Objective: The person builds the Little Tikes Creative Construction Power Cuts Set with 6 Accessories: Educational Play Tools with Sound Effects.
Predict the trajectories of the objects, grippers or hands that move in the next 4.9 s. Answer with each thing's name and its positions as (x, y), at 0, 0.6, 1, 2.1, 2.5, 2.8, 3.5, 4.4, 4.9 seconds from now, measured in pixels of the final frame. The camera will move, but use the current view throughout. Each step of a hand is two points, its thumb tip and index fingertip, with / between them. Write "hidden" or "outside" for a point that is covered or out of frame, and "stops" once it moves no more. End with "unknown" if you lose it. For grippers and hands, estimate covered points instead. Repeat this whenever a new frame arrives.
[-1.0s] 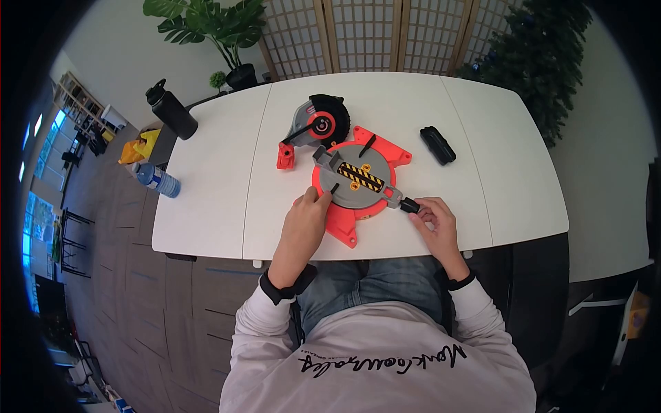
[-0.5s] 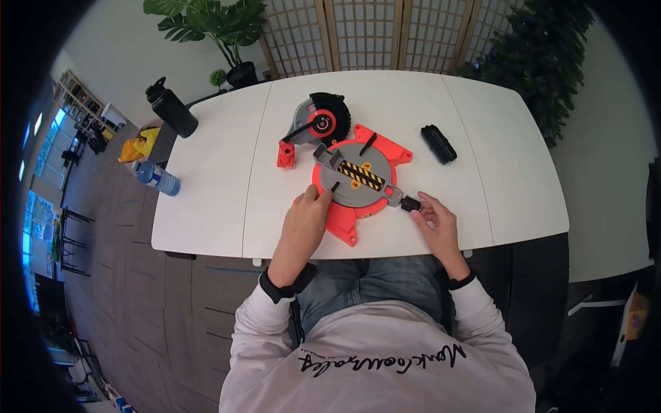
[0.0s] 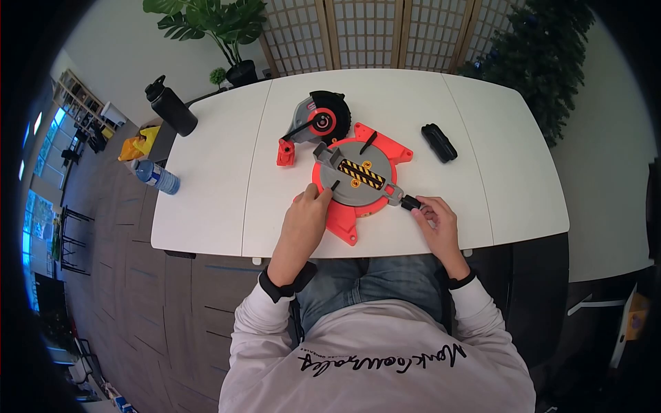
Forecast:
toy miter saw head with black blade guard: (320, 119) (320, 119) (320, 119) (320, 119) (320, 119) (320, 119) (306, 98) (346, 121) (366, 139)
left hand: (321, 206)/(325, 197) (322, 207)/(327, 194) (322, 207)/(327, 194) (322, 207)/(326, 194) (305, 176)/(298, 162) (293, 154)/(278, 145) (300, 130)/(292, 126) (328, 142)/(321, 127) (336, 146)/(329, 127)

